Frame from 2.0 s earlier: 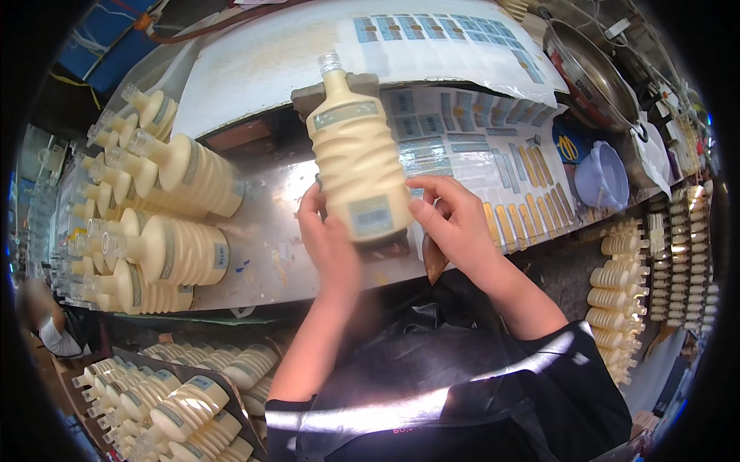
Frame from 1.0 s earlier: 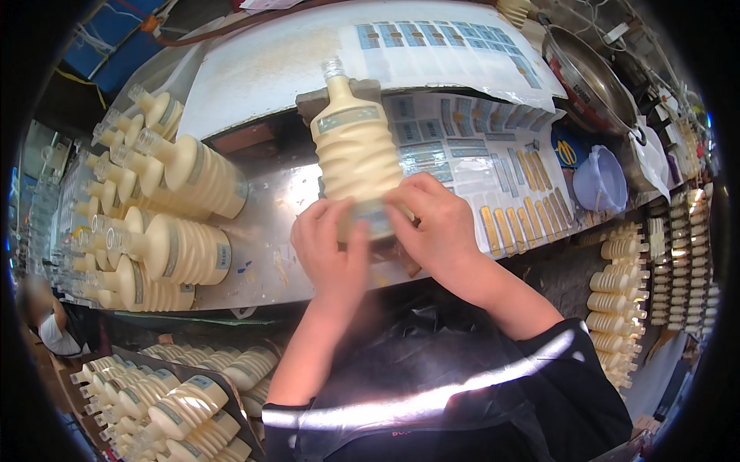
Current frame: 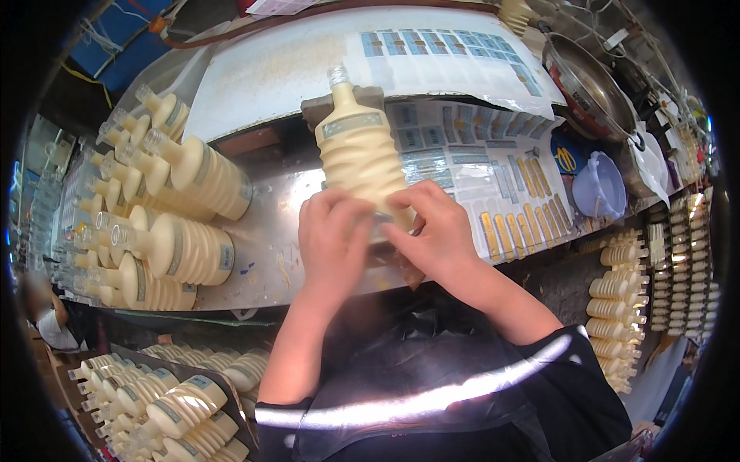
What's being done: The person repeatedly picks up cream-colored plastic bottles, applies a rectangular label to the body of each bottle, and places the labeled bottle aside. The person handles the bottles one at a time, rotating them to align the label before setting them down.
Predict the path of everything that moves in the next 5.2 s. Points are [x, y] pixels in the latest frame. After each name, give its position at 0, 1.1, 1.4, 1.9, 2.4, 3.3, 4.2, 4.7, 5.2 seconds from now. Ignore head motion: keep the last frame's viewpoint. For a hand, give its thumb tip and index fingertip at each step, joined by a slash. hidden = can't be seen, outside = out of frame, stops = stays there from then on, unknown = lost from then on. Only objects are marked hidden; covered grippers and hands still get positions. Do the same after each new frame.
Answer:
rectangular blue-gray label: [380, 222] [512, 140] [605, 174] [608, 174] [385, 225] [371, 223] stops
brown flat scraper: [413, 273] [539, 195] [614, 199] [617, 198] [445, 265] [420, 265] stops
left hand: [366, 219]/[365, 206] [356, 232]/[314, 191] [368, 243]/[317, 192] [366, 244]/[324, 188] [352, 237]/[319, 189] [358, 221]/[326, 192] stops
right hand: [391, 223]/[397, 205] [527, 139]/[523, 142] [616, 169]/[618, 175] [620, 164]/[624, 166] [400, 218]/[403, 219] [387, 218]/[408, 184] stops

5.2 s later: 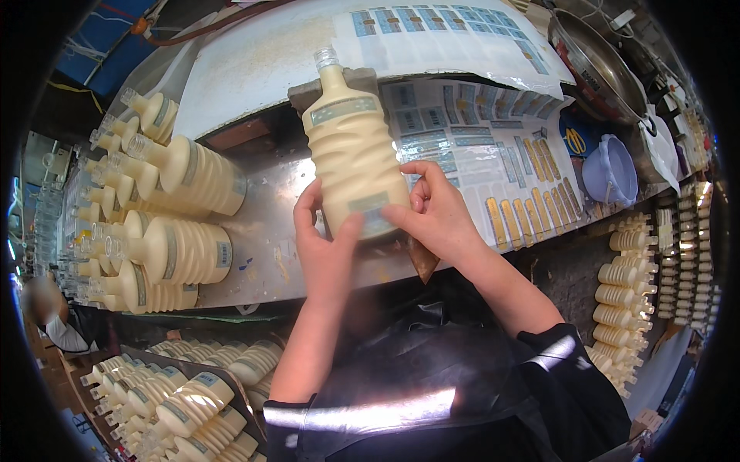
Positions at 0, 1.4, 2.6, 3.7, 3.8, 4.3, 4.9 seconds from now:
brown flat scraper: [423, 258] [425, 199] [389, 208] [415, 189] [407, 195] [419, 183] [402, 188]
left hand: [357, 215]/[319, 183] [370, 225]/[320, 184] [356, 212]/[316, 186] [339, 215]/[314, 191] [344, 214]/[313, 189] [346, 205]/[318, 181] [302, 206]/[315, 188]
right hand: [387, 211]/[404, 173] [420, 171]/[410, 160] [410, 203]/[407, 175] [407, 197]/[419, 174] [404, 200]/[415, 177] [420, 186]/[426, 163] [357, 273]/[350, 265]

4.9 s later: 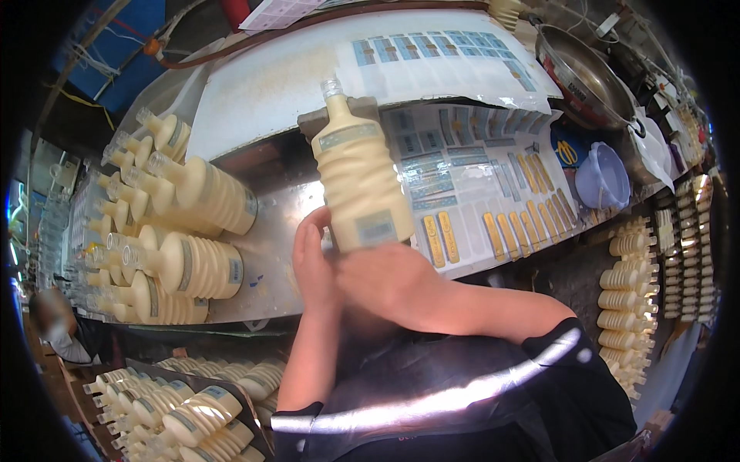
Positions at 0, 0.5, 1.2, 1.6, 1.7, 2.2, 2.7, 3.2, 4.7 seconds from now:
cream ribbed plastic bottle: [360, 178] [357, 178] [354, 179] [357, 173] [353, 172] [360, 173] [360, 180] [362, 181] [192, 80]
rectangular blue-gray label: [376, 229] [373, 230] [380, 228] [390, 220] hidden hidden hidden hidden [221, 92]
brown flat scraper: [403, 205] [390, 209] [384, 236] [380, 253] [405, 233] [440, 193] [424, 233] [382, 146] [550, 207]
left hand: [311, 225]/[323, 209] [367, 243]/[323, 212] [366, 249]/[324, 215] [367, 247]/[334, 212] [368, 246]/[339, 211] [381, 244]/[359, 218] [332, 227]/[325, 206] [306, 138]/[320, 130] [172, 41]/[160, 53]
right hand: [364, 284]/[357, 276] [397, 214]/[400, 189] [391, 264]/[378, 256] [402, 255]/[393, 245] [418, 238]/[412, 222] [442, 198]/[447, 170] [424, 220]/[429, 207] [391, 128]/[391, 115] [560, 204]/[552, 182]

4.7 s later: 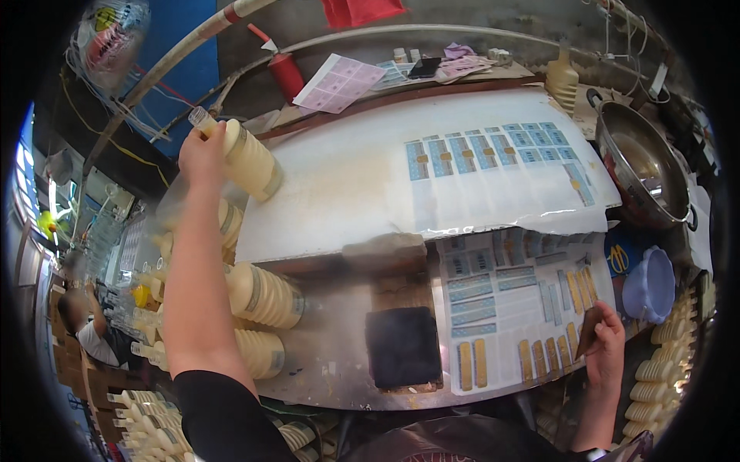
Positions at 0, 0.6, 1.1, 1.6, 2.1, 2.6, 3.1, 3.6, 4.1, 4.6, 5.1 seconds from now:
cream ribbed plastic bottle: hidden outside outside outside [588, 455] [441, 344] [405, 302] [400, 300] [400, 315] stops
brown flat scraper: [590, 330] [628, 437] hidden hidden hidden [513, 384] [452, 372] [512, 372] hidden hidden hidden
left hand: [222, 123]/[211, 130] [218, 123]/[202, 119] [250, 121]/[255, 107] [358, 235]/[366, 224] [476, 362]/[492, 332] [431, 372]/[436, 323] [405, 326]/[369, 282] [389, 346]/[354, 307] [398, 374]/[378, 350] [440, 397]/[448, 396] [443, 401]/[449, 402]
right hand: [599, 328]/[597, 302] [648, 414]/[647, 421] outside outside [600, 458]/[605, 453] [484, 339]/[486, 302] [418, 328]/[420, 307] [499, 331]/[496, 316] [498, 389]/[497, 383] [478, 396]/[482, 377] [481, 397]/[488, 374]

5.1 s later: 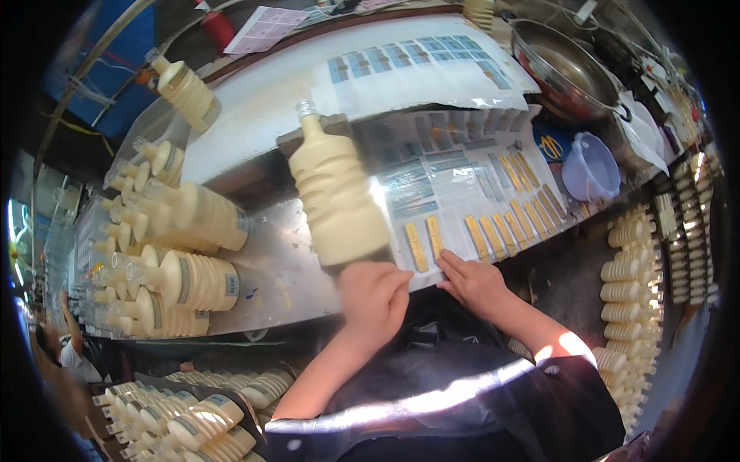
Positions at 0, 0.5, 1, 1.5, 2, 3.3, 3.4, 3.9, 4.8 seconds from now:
brown flat scraper: hidden [476, 273] [458, 261] [445, 248] [466, 248] [381, 186] [382, 187] [385, 185] [382, 194]
narrow blue-gray strip label: [415, 209] [415, 209] [415, 209] [410, 208] [429, 204] [318, 160] [316, 163] [322, 160] [326, 161]
left hand: [402, 281]/[408, 276] [413, 283]/[419, 277] [420, 247]/[419, 235] [420, 248]/[419, 237] [432, 228]/[423, 197] [301, 165]/[301, 166] [297, 166]/[299, 162] [302, 161]/[304, 159] [299, 168]/[300, 162]
right hand: [444, 287]/[444, 261] [460, 238]/[459, 221] [445, 224]/[436, 209] [428, 215]/[428, 210] [440, 211]/[439, 209] [342, 146]/[351, 153] [343, 148]/[352, 154] [346, 146]/[353, 153] [351, 147]/[361, 155]

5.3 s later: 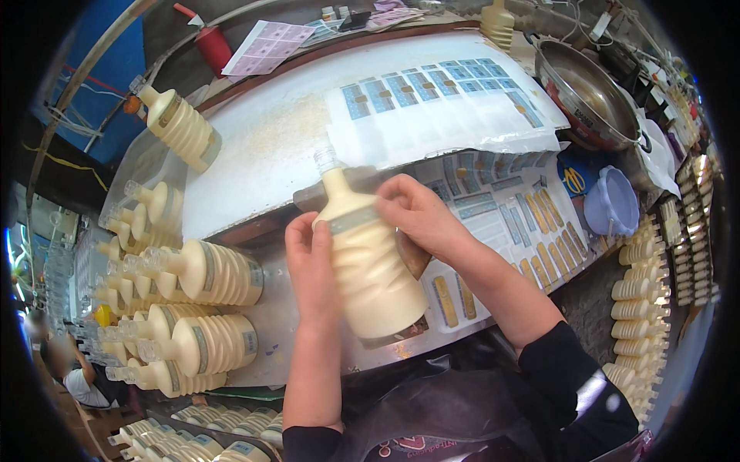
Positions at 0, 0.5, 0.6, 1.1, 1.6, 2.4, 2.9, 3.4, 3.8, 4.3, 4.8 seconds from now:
cream ribbed plastic bottle: [368, 258] [368, 258] [368, 256] [370, 261] [372, 267] [374, 267] [374, 268] [365, 275] [368, 257] stops
brown flat scraper: [414, 254] [420, 240] [426, 249] [429, 263] [427, 268] [450, 259] [454, 297] [435, 323] [431, 268] [423, 252] [422, 253]
narrow blue-gray strip label: [351, 219] [352, 219] [351, 219] [362, 216] [367, 229] [377, 232] [373, 245] [347, 253] [350, 215] [354, 217] [356, 218]
left hand: [318, 223]/[318, 215] [309, 228]/[312, 214] [312, 237]/[311, 216] [361, 249]/[335, 220] [346, 241]/[330, 233] [384, 262]/[334, 238] [375, 274]/[333, 234] [347, 279]/[331, 231] [349, 244]/[328, 218] [320, 221]/[326, 210] [324, 223]/[325, 212]
right hand: [373, 203]/[378, 203] [385, 199]/[379, 200] [390, 204]/[377, 202] [387, 212]/[387, 194] [374, 226]/[380, 197] [412, 204]/[395, 210] [414, 248]/[394, 232] [399, 264]/[383, 232] [393, 226]/[380, 212] [378, 197]/[372, 193] [375, 203]/[374, 197]

